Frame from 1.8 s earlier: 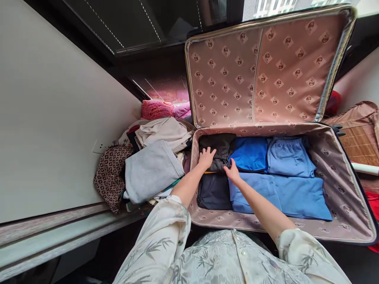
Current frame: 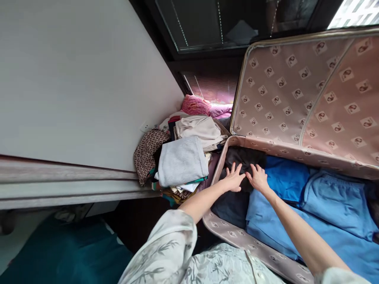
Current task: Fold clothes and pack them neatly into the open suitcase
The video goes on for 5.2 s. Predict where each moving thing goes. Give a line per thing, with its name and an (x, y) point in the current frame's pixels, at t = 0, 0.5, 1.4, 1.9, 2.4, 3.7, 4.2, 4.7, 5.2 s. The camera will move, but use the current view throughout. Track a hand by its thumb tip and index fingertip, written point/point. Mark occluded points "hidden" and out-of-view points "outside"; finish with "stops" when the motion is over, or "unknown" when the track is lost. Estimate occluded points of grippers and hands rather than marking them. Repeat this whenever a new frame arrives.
light gray folded garment: (182, 161) (183, 161) (165, 174) (241, 201) (238, 207) (235, 202) (234, 207) stops
left hand: (237, 189)/(246, 174) (173, 180)/(170, 170) (143, 179)/(149, 173) (221, 200)/(220, 177) (223, 209)/(223, 191) (229, 205)/(233, 198) (213, 162)/(213, 159) (190, 151)/(196, 139) (200, 147)/(202, 133)
right hand: (246, 173)/(247, 164) (198, 170)/(204, 161) (172, 184)/(175, 170) (257, 222)/(257, 206) (248, 224)/(245, 211) (246, 225)/(237, 203) (245, 224)/(240, 210) (260, 234)/(257, 223) (262, 234)/(260, 225)

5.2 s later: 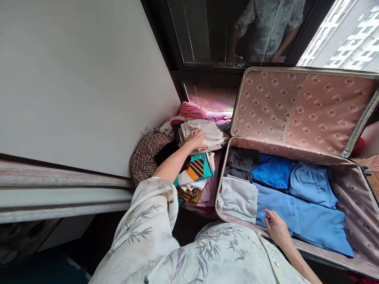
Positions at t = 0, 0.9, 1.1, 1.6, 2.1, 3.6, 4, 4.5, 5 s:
cream white garment: (203, 133) (203, 133) (203, 132) (200, 122) (236, 176) (246, 199) stops
left hand: (206, 147)/(207, 135) (194, 148)/(199, 139) (196, 144)/(202, 136) (196, 115)/(195, 111) (223, 161)/(225, 160) (233, 199)/(235, 183) (230, 196)/(236, 185) (239, 207)/(241, 204) (237, 193)/(244, 191)
right hand: (266, 217)/(262, 211) (267, 218)/(264, 214) (267, 217)/(264, 214) (267, 217)/(262, 212) (260, 200)/(258, 192) unknown

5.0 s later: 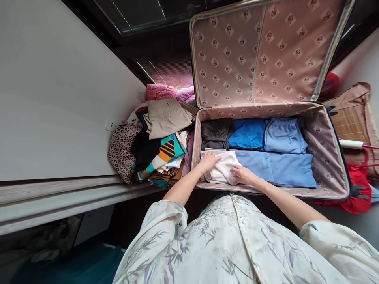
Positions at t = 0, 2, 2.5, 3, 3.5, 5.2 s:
cream white garment: (221, 166) (220, 164) (213, 167) stops
beige trousers: (167, 118) (167, 118) (167, 118) (167, 118) (167, 118) (214, 162)
left hand: (213, 163)/(220, 160) (209, 190)/(210, 184) (207, 179)/(217, 158) (214, 172)/(217, 159) (159, 135)/(164, 127) unknown
right hand: (235, 177)/(230, 175) (199, 180)/(199, 183) (226, 182)/(218, 168) (232, 177)/(225, 168) (251, 177)/(249, 171) (226, 164)/(227, 156)

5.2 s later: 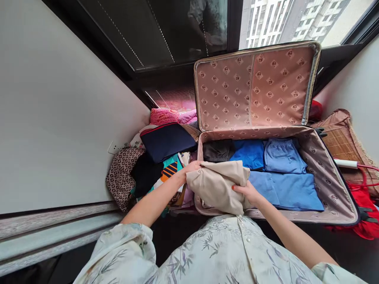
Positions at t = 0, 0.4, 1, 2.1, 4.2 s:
beige trousers: (219, 185) (225, 164) (226, 167) (239, 176) (247, 172)
right hand: (232, 188)/(231, 178) (234, 151)/(237, 148) (231, 148)/(239, 141) (276, 173)/(272, 174) outside/(340, 170)

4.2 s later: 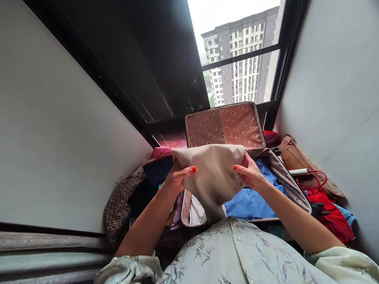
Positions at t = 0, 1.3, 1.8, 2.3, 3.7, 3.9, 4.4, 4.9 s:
beige trousers: (211, 174) (219, 166) (217, 156) (214, 159) (211, 147) (200, 145) (215, 162) (233, 186)
right hand: (234, 167)/(232, 152) (231, 134)/(228, 121) (232, 144)/(227, 129) unknown

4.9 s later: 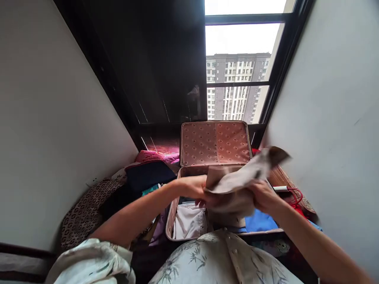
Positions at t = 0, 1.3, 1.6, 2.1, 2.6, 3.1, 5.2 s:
beige trousers: (236, 192) (225, 202) (224, 201) (221, 198) (217, 195) (221, 199) (239, 220)
left hand: (217, 208)/(212, 204) (214, 204)/(224, 203) (213, 213)/(226, 204) (223, 204)/(226, 199) (222, 198)/(228, 203) (219, 208)/(224, 217) unknown
right hand: (236, 189)/(230, 196) (234, 196)/(238, 198) (233, 203)/(237, 206) (235, 200)/(231, 201) (225, 206)/(223, 208) (234, 224)/(233, 219) (231, 155)/(236, 154)

